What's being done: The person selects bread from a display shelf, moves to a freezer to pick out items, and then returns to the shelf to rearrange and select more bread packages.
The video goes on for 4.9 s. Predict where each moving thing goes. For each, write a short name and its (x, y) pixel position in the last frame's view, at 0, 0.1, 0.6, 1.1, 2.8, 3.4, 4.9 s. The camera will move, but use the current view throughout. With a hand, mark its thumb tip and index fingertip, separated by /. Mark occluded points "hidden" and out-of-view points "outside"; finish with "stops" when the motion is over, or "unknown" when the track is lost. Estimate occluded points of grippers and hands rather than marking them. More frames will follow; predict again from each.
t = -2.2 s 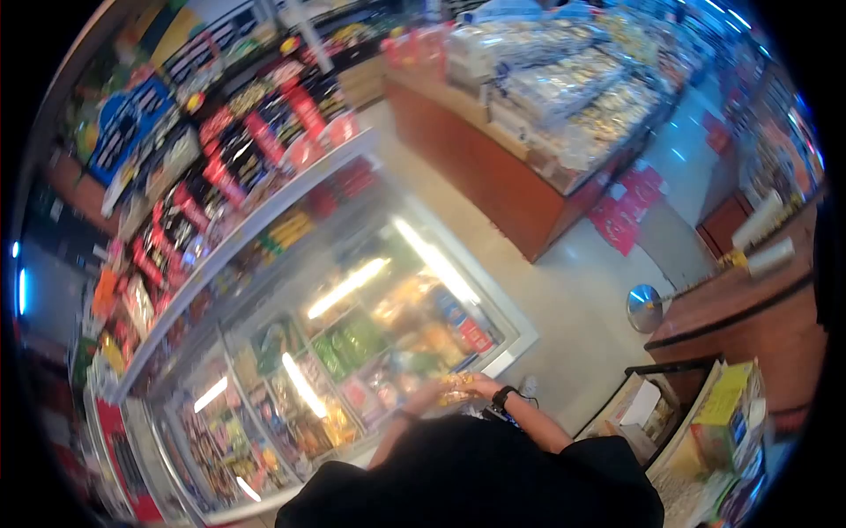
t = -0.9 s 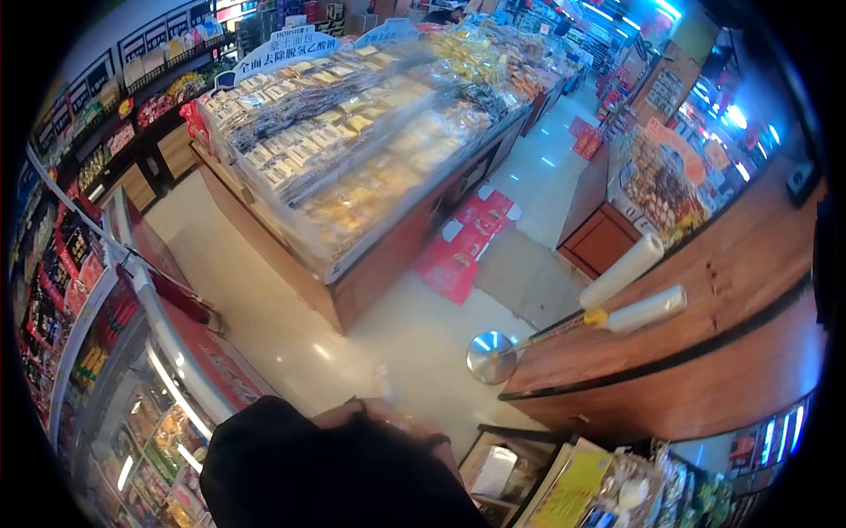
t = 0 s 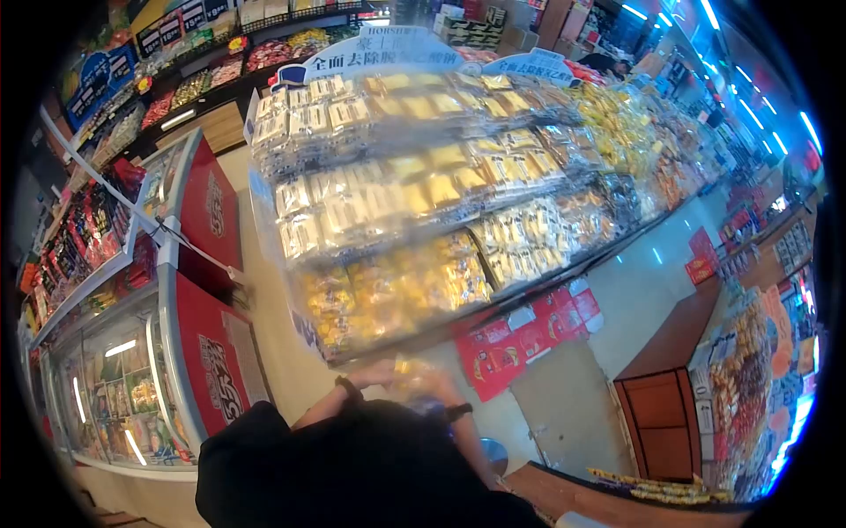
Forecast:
yellow bread packet in clear wrap: (411, 376) (419, 346) (426, 268) (431, 279) hidden hidden hidden
left hand: (408, 378)/(407, 377) (416, 352)/(409, 353) (414, 266)/(404, 257) (418, 281)/(414, 274) outside (155, 453)/(159, 451) (159, 445)/(151, 433)
right hand: (418, 383)/(416, 373) (433, 344)/(431, 337) (433, 258)/(440, 240) (445, 272)/(442, 269) (245, 429)/(248, 431) (188, 424)/(187, 424) (155, 460)/(157, 453)

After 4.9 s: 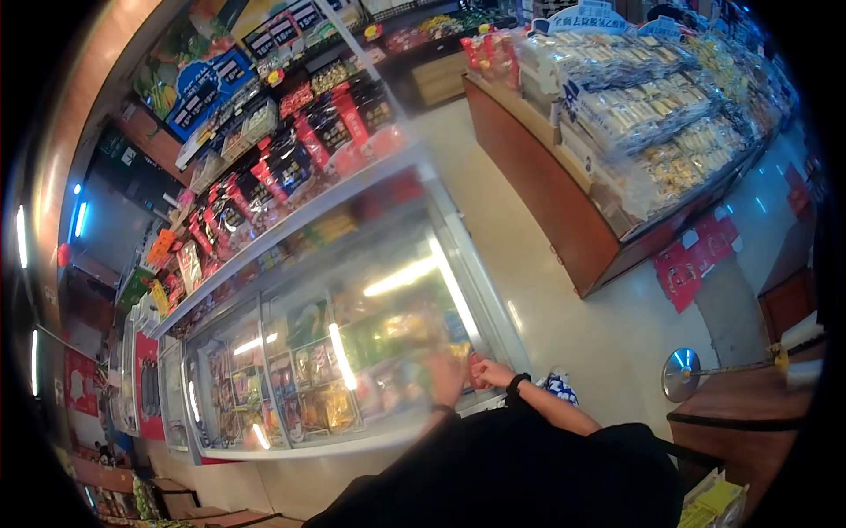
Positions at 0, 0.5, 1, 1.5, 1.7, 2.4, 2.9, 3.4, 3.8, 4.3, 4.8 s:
yellow bread packet in clear wrap: (449, 359) (511, 388) (629, 334) (694, 313) (703, 282) (696, 201) (681, 169) hidden hidden hidden hidden
left hand: (466, 365)/(451, 354) (514, 396)/(513, 378) (640, 343)/(643, 324) (700, 302)/(694, 304) (706, 270)/(703, 273) (691, 190)/(687, 188) (674, 170)/(666, 167) (695, 159)/(688, 154) (688, 210)/(680, 213) (667, 359)/(669, 359) (606, 409)/(607, 410)
right hand: (474, 380)/(472, 372) (528, 383)/(520, 381) (633, 334)/(628, 336) (700, 312)/(695, 313) (712, 280)/(708, 281) (700, 196)/(698, 197) (686, 162)/(682, 160) (686, 157)/(684, 142) (679, 207)/(676, 210) (638, 304)/(636, 303) (579, 347)/(585, 347)

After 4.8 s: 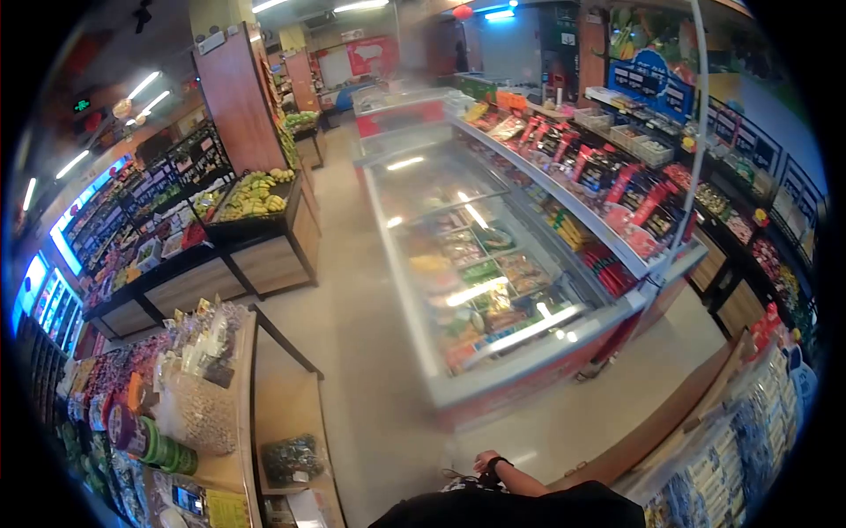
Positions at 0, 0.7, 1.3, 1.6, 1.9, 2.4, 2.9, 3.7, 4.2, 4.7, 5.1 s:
yellow bread packet in clear wrap: hidden hidden (500, 289) (464, 315) (452, 332) (443, 415) (440, 508) outside outside outside hidden
left hand: (402, 470)/(401, 472) (421, 348)/(424, 350) (499, 296)/(506, 281) (468, 318)/(482, 309) (448, 332)/(456, 321) (445, 401)/(444, 402) (442, 511)/(447, 505) outside outside outside outside/(657, 525)
right hand: (472, 459)/(472, 466) (496, 415)/(492, 418) (472, 382)/(471, 381) (456, 342)/(453, 343) (446, 337)/(445, 337) (453, 426)/(447, 426) (436, 520)/(437, 520) outside outside outside outside

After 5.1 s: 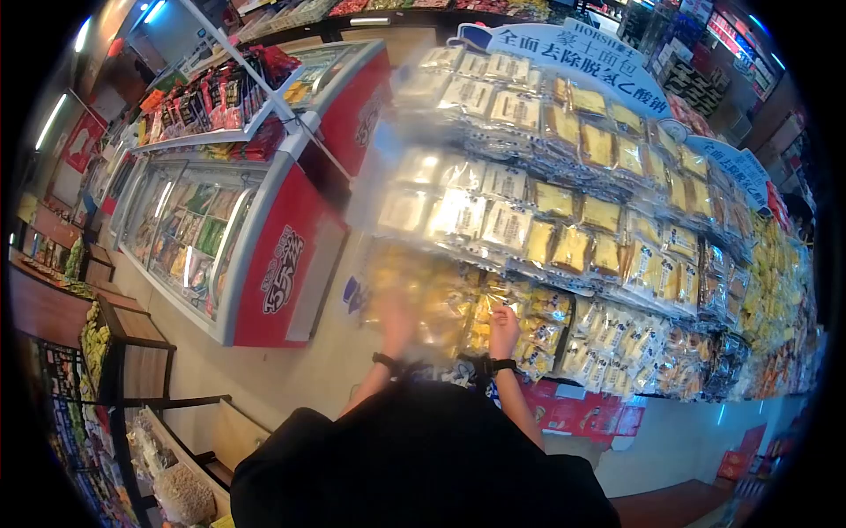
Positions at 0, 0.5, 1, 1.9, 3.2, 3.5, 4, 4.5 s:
yellow bread packet in clear wrap: hidden (397, 322) (377, 371) (263, 367) (205, 279) (210, 250) (213, 243) (213, 243)
left hand: (408, 306)/(403, 298) (380, 322)/(376, 302) (343, 369)/(350, 353) (230, 364)/(236, 365) (190, 291)/(188, 275) (195, 263)/(195, 247) (199, 288)/(198, 270) (186, 315)/(188, 304)
right hand: (493, 319)/(496, 313) (396, 330)/(405, 325) (363, 378)/(369, 375) (250, 366)/(254, 366) (192, 288)/(195, 281) (193, 267)/(200, 257) (198, 287)/(203, 281) (200, 320)/(202, 319)

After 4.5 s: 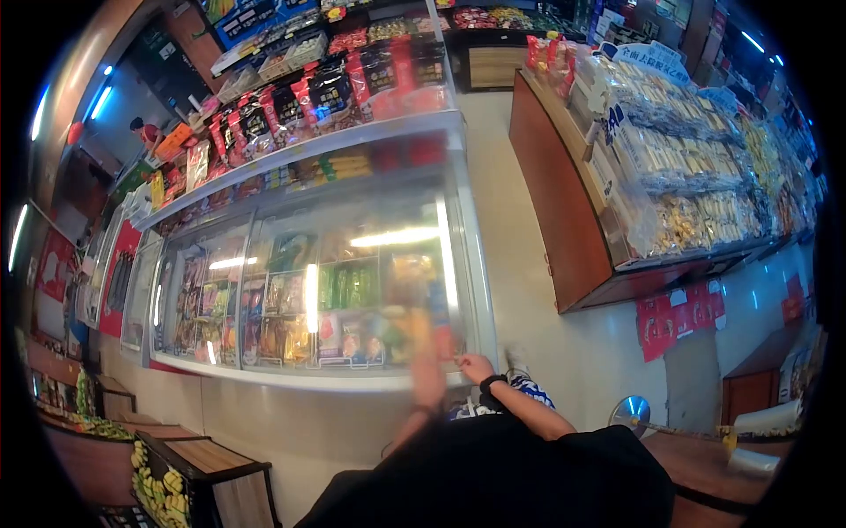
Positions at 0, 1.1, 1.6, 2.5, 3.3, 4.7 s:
yellow bread packet in clear wrap: hidden hidden hidden (659, 235) (654, 273) (511, 405)
left hand: (437, 370)/(434, 353) (498, 359)/(482, 360) (513, 336)/(506, 338) (668, 220)/(661, 217) (652, 275)/(648, 277) (507, 422)/(502, 421)
right hand: (461, 366)/(460, 364) (633, 358)/(632, 360) (657, 319)/(655, 321) (666, 220)/(660, 212) (677, 262)/(674, 265) (542, 390)/(539, 390)

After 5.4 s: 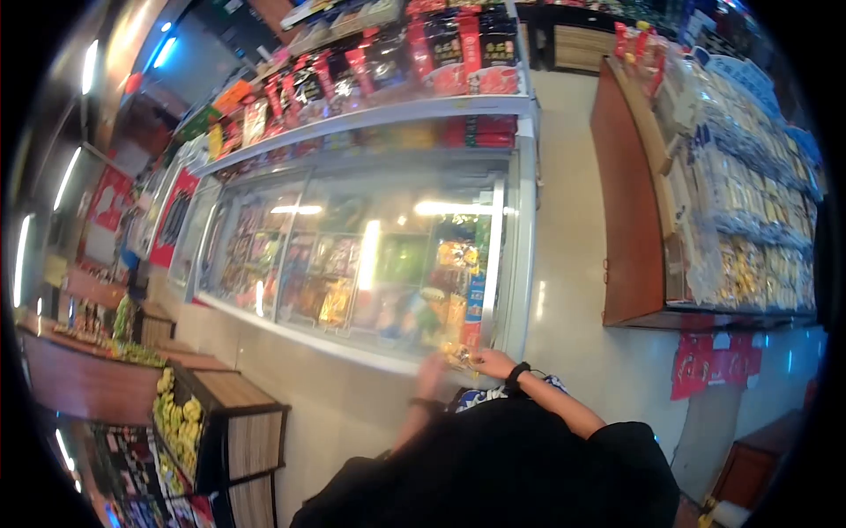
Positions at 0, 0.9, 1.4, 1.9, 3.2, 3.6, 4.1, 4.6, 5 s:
yellow bread packet in clear wrap: (459, 355) (448, 283) (452, 285) hidden hidden hidden hidden hidden hidden
yellow bread packet in clear wrap: hidden hidden hidden hidden hidden (734, 296) (726, 323) (648, 377) (587, 430)
left hand: (443, 357)/(446, 356) (435, 291)/(433, 287) (474, 370)/(475, 373) (623, 387)/(619, 388) (733, 290)/(730, 290) (732, 294)/(728, 293) (728, 320)/(724, 322) (642, 388)/(639, 388) (575, 441)/(574, 438)
right hand: (471, 366)/(472, 360) (450, 303)/(455, 282) (544, 365)/(547, 355) (643, 412)/(642, 408) (742, 306)/(745, 297) (741, 307)/(741, 297) (727, 317)/(726, 313) (656, 358)/(650, 356) (597, 417)/(594, 418)

